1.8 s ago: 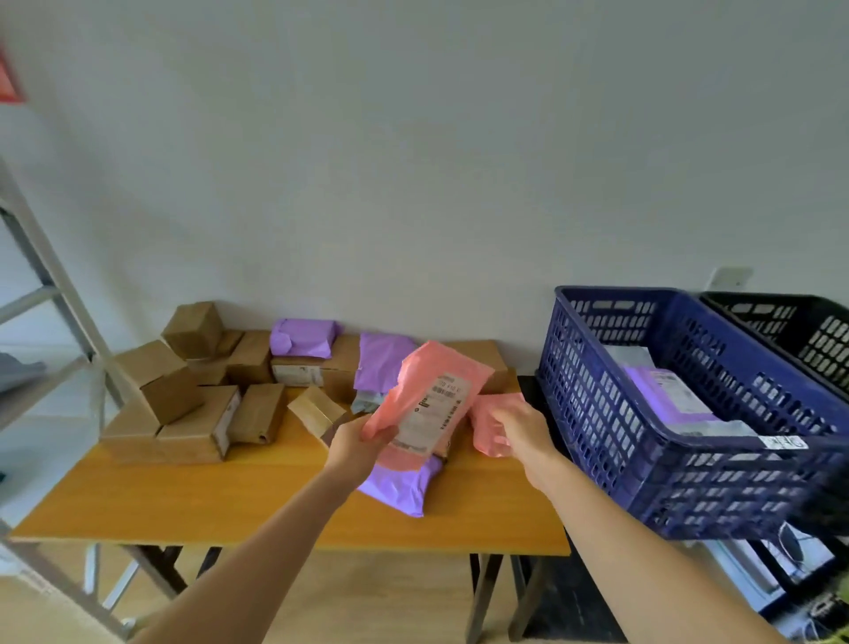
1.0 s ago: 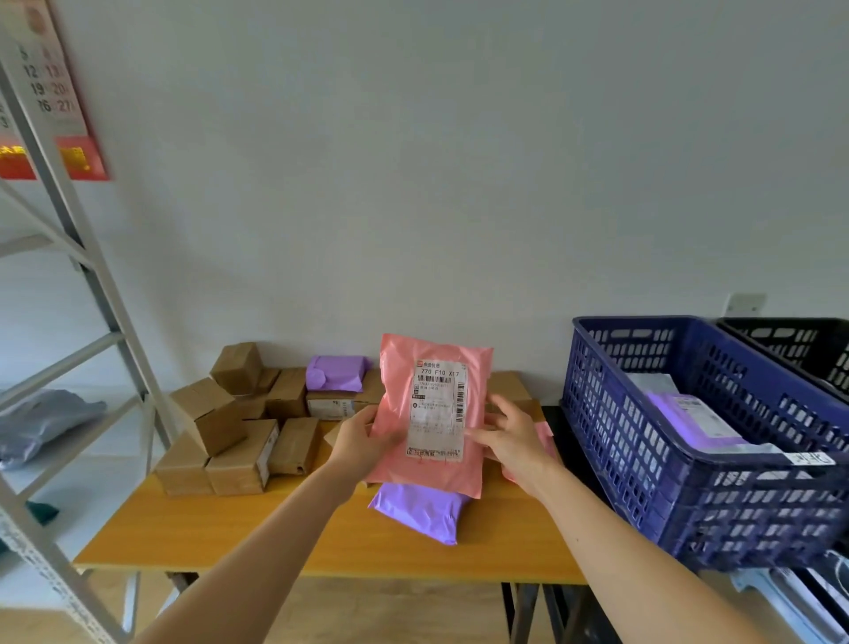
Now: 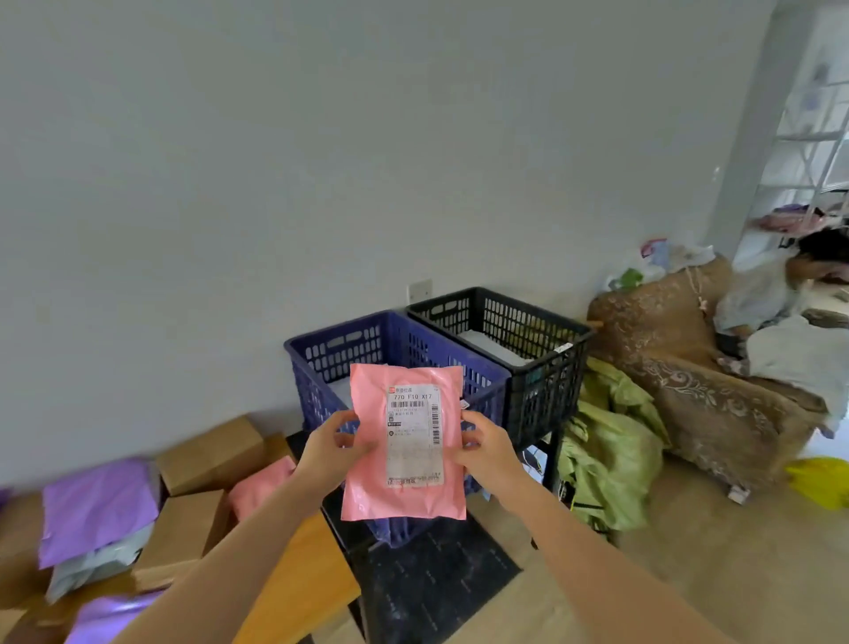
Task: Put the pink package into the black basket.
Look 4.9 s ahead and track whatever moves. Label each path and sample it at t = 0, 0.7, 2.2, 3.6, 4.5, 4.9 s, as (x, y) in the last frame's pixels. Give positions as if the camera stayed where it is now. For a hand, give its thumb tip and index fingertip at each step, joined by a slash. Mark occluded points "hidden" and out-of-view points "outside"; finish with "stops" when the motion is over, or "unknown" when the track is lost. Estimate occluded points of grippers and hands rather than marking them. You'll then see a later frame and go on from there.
pink package: (405, 442) (612, 397) (515, 285) (530, 365) (538, 380) (538, 385)
left hand: (374, 435)/(363, 415) (587, 385)/(570, 372) (501, 263)/(491, 262) (507, 377)/(485, 365) (513, 392)/(503, 379) (518, 402)/(534, 392)
right hand: (445, 453)/(447, 415) (642, 411)/(639, 389) (528, 284)/(530, 272) (539, 363)/(520, 355) (550, 369)/(521, 374) (555, 379)/(524, 391)

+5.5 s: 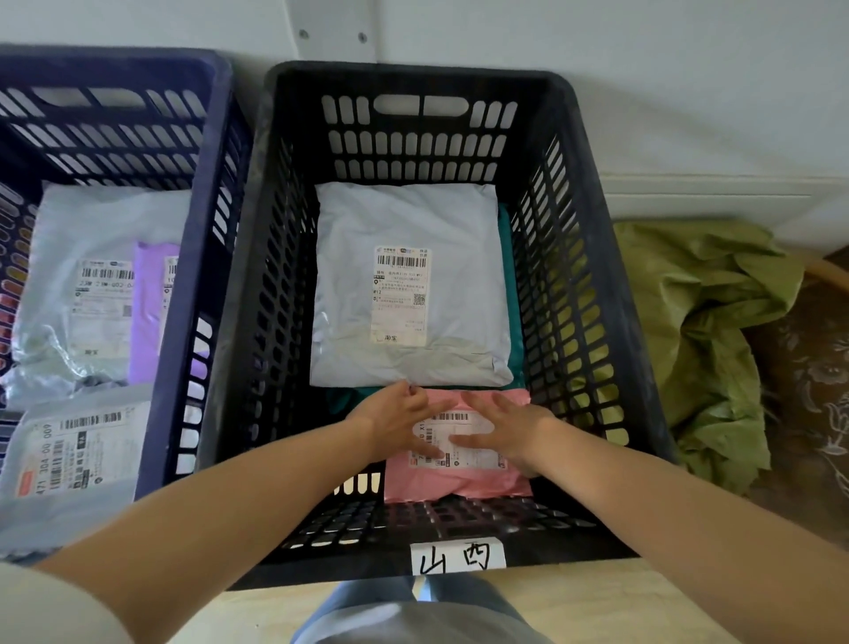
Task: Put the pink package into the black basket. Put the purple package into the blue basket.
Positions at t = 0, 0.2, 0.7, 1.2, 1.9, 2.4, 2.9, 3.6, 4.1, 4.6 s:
pink package: (458, 446) (457, 446) (462, 449) (486, 448) hidden hidden hidden hidden hidden hidden
left hand: (397, 445)/(456, 452) (393, 447)/(453, 449) (397, 453)/(442, 430) (379, 407)/(373, 345) outside outside outside outside outside outside
right hand: (493, 453)/(457, 411) (522, 460)/(455, 431) (489, 409)/(464, 390) (416, 392)/(408, 361) outside outside outside outside outside outside

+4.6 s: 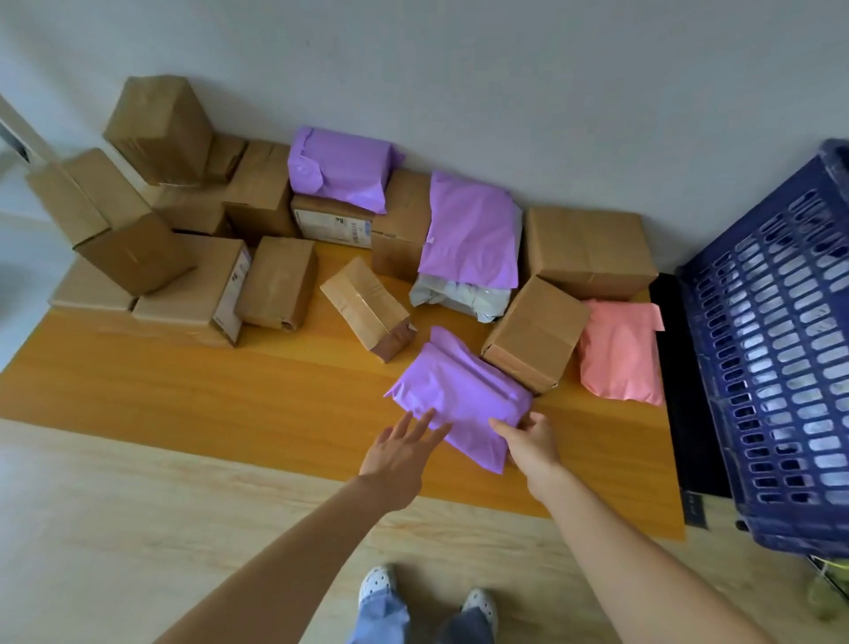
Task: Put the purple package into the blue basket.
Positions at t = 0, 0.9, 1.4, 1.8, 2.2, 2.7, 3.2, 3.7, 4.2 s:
thick purple package: (459, 396) (448, 390) (451, 417) (466, 463) (479, 470) (423, 524) (367, 495) (351, 503) (445, 549)
left hand: (404, 459)/(449, 414) (390, 426)/(414, 380) (386, 459)/(403, 422) (409, 474)/(412, 468) (418, 499)/(410, 511) (416, 501)/(391, 483) (242, 431)/(247, 329) (262, 497)/(268, 389) (384, 508)/(402, 422)
right hand: (488, 423)/(508, 424) (486, 406)/(491, 412) (503, 406)/(498, 409) (577, 427)/(536, 433) (587, 463)/(621, 414) (467, 511)/(449, 440) (422, 484)/(437, 418) (414, 510)/(449, 473) (508, 608)/(539, 557)

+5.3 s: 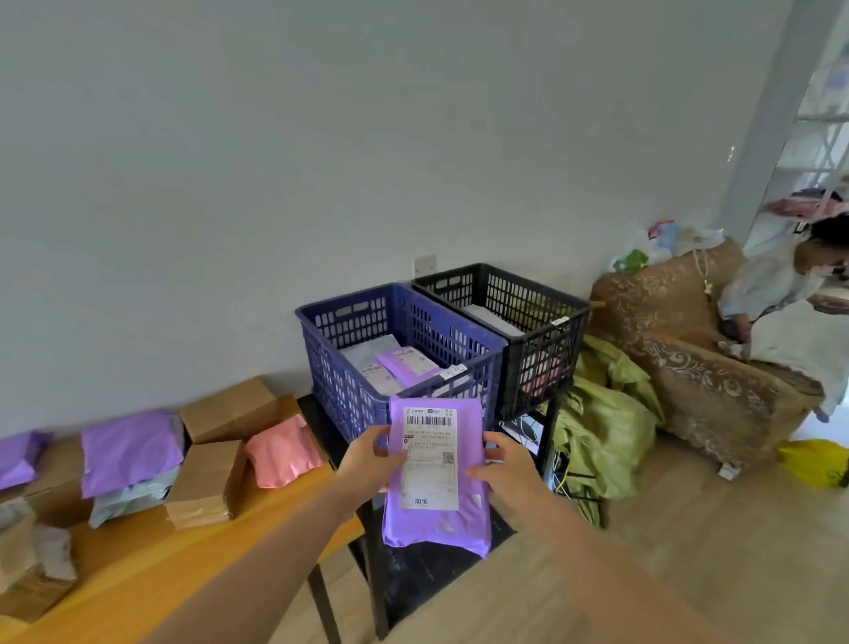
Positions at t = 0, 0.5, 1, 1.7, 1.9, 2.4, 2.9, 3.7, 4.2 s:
thick purple package: (435, 473) (475, 392) (442, 312) (398, 337) (388, 352) (375, 377) stops
left hand: (405, 450)/(398, 430) (450, 379)/(438, 362) (421, 305)/(411, 295) (380, 335)/(368, 326) (371, 351)/(359, 344) (366, 372)/(346, 363) (382, 374)/(357, 361) (392, 373)/(374, 364) (385, 375)/(371, 367)
right hand: (472, 478)/(471, 446) (505, 397)/(506, 369) (461, 315)/(462, 297) (415, 339)/(407, 328) (406, 351)/(397, 342) (396, 375)/(383, 365) (396, 364)/(389, 354) (398, 375)/(396, 359) (401, 358)/(399, 348)

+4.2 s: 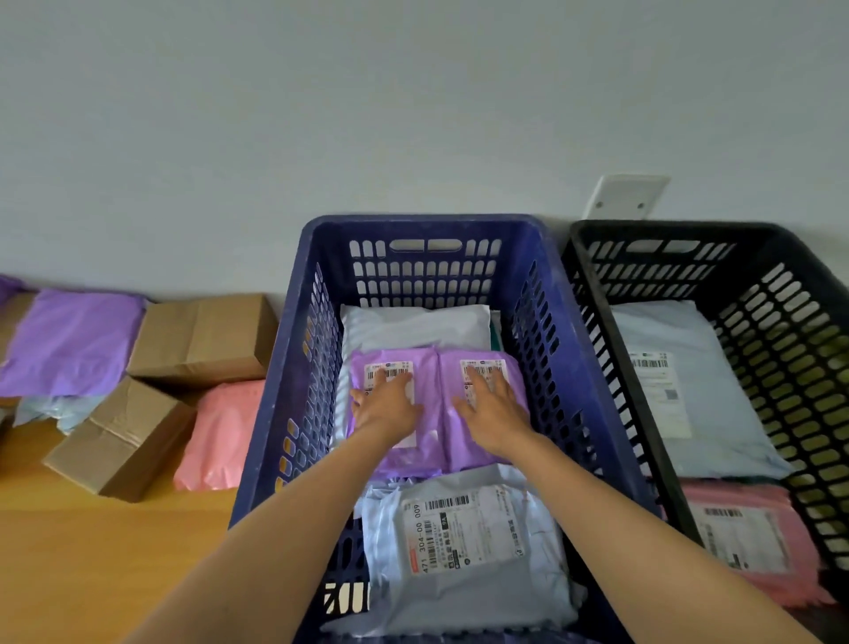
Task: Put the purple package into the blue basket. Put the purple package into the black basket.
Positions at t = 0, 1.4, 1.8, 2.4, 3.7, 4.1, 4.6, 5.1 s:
thick purple package: (394, 410) (359, 440) stops
flat purple package: (70, 343) (70, 343) (70, 343) (70, 343) (79, 333) (43, 319) outside outside
left hand: (419, 403)/(409, 369) outside outside outside (26, 375)/(56, 351) outside outside outside
right hand: (457, 395)/(471, 362) (26, 364)/(75, 315) outside (6, 404)/(39, 375) (57, 389)/(85, 361) (41, 369)/(51, 346) outside outside

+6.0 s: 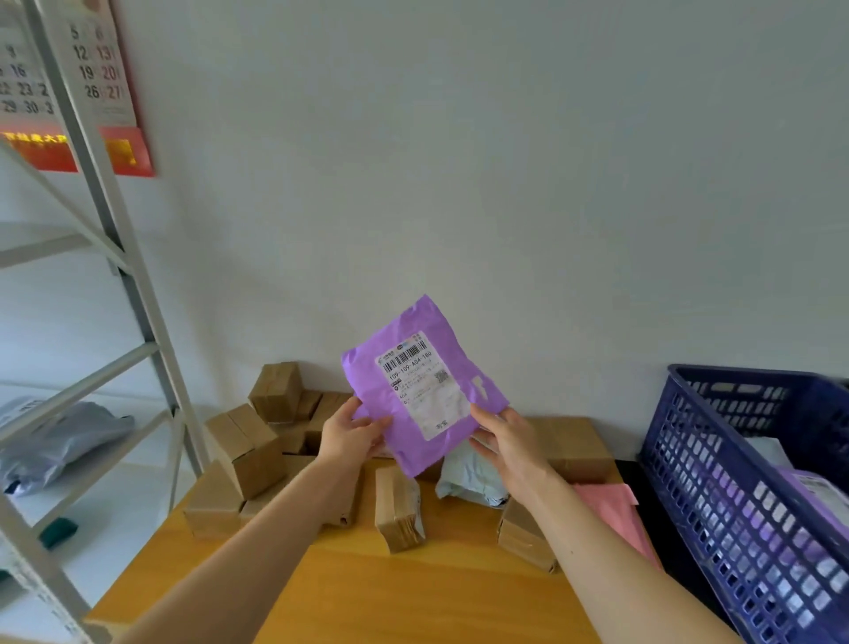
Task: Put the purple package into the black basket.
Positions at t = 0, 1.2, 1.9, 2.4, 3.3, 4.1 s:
flat purple package: (422, 385) (454, 542) outside outside outside outside
left hand: (392, 419)/(378, 397) (400, 538)/(410, 497) outside/(806, 618) outside outside outside
right hand: (467, 408)/(471, 401) (498, 584)/(522, 548) outside outside outside outside

